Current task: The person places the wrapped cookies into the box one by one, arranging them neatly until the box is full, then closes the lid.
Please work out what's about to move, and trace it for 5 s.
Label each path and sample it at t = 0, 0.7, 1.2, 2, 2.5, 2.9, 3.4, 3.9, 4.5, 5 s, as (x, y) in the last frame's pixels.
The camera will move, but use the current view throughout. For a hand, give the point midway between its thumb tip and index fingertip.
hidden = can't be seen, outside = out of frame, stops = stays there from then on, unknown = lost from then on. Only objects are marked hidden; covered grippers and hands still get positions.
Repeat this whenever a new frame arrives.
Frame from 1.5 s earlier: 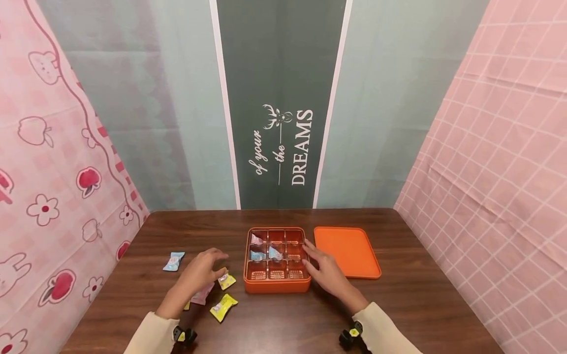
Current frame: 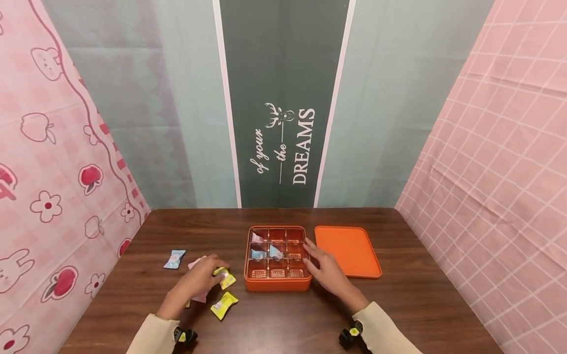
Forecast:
yellow wrapped cookie: (225, 277) (225, 279) (228, 277) (228, 265) (231, 260) (235, 259) (238, 259) (244, 260) (250, 263) (253, 265)
left hand: (230, 276) (227, 283) (228, 281) (230, 271) (233, 267) (236, 265) (239, 264) (246, 265) (252, 267) (255, 270)

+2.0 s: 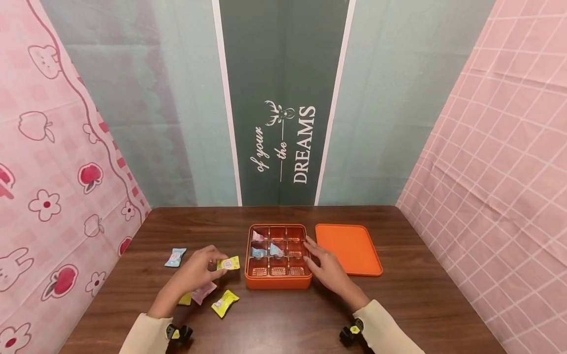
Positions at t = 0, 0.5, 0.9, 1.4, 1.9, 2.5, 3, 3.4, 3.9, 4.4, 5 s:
yellow wrapped cookie: (229, 264) (231, 259) (235, 258) (238, 257) (244, 258) (250, 262) (253, 264) (256, 267) stops
left hand: (231, 269) (234, 265) (237, 263) (240, 262) (247, 263) (253, 266) (256, 269) (259, 271) stops

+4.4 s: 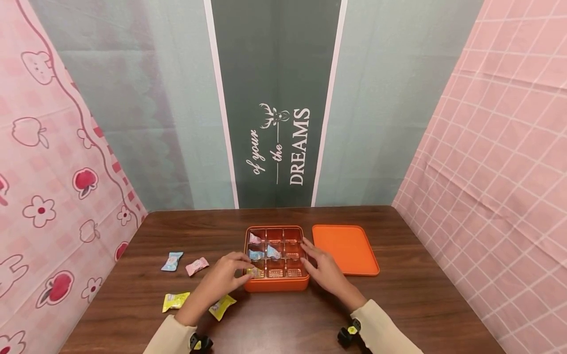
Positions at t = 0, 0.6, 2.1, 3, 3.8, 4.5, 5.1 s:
left hand: (259, 276) (256, 277) (242, 288) (237, 303) (234, 311) stops

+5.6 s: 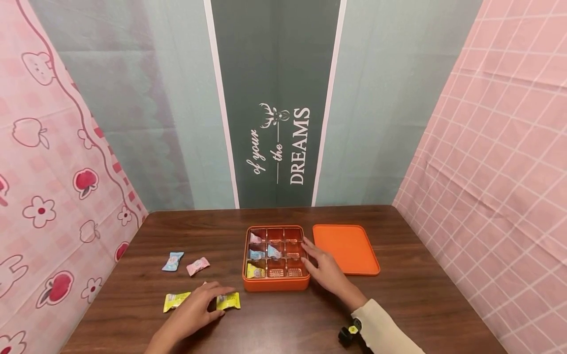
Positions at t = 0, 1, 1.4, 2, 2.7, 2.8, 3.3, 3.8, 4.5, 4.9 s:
yellow wrapped cookie: (229, 302) (232, 293) (234, 290) (237, 287) (240, 284) (242, 284) (248, 277) (255, 270) (262, 266) (265, 265)
left hand: (234, 306) (235, 299) (237, 296) (240, 292) (244, 291) (244, 291) (250, 283) (258, 277) (266, 274) (269, 272)

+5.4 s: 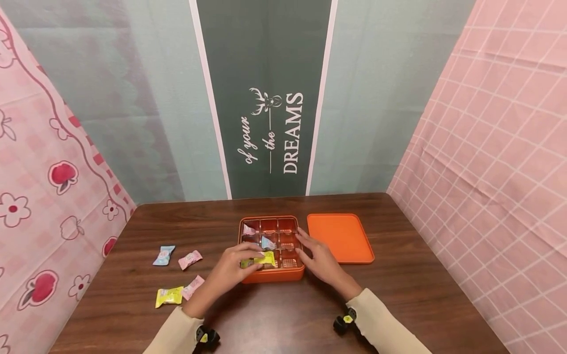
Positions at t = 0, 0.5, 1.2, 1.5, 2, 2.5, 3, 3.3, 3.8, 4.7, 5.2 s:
left hand: (268, 266) (272, 265) (276, 267) (277, 268) (277, 268) (276, 267) (276, 267) (272, 268) (259, 272) (238, 277) (224, 282)

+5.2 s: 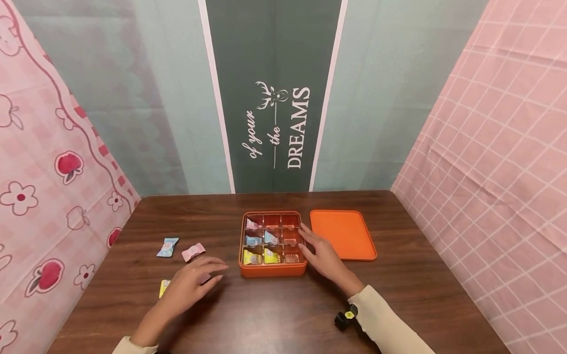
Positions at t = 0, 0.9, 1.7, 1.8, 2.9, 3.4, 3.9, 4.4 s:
pink wrapped cookie: (203, 279) (201, 280) (207, 281) (207, 281) (211, 280) (216, 281) (221, 270) (221, 260)
left hand: (228, 276) (215, 285) (211, 283) (211, 284) (216, 283) (219, 283) (223, 274) (223, 264)

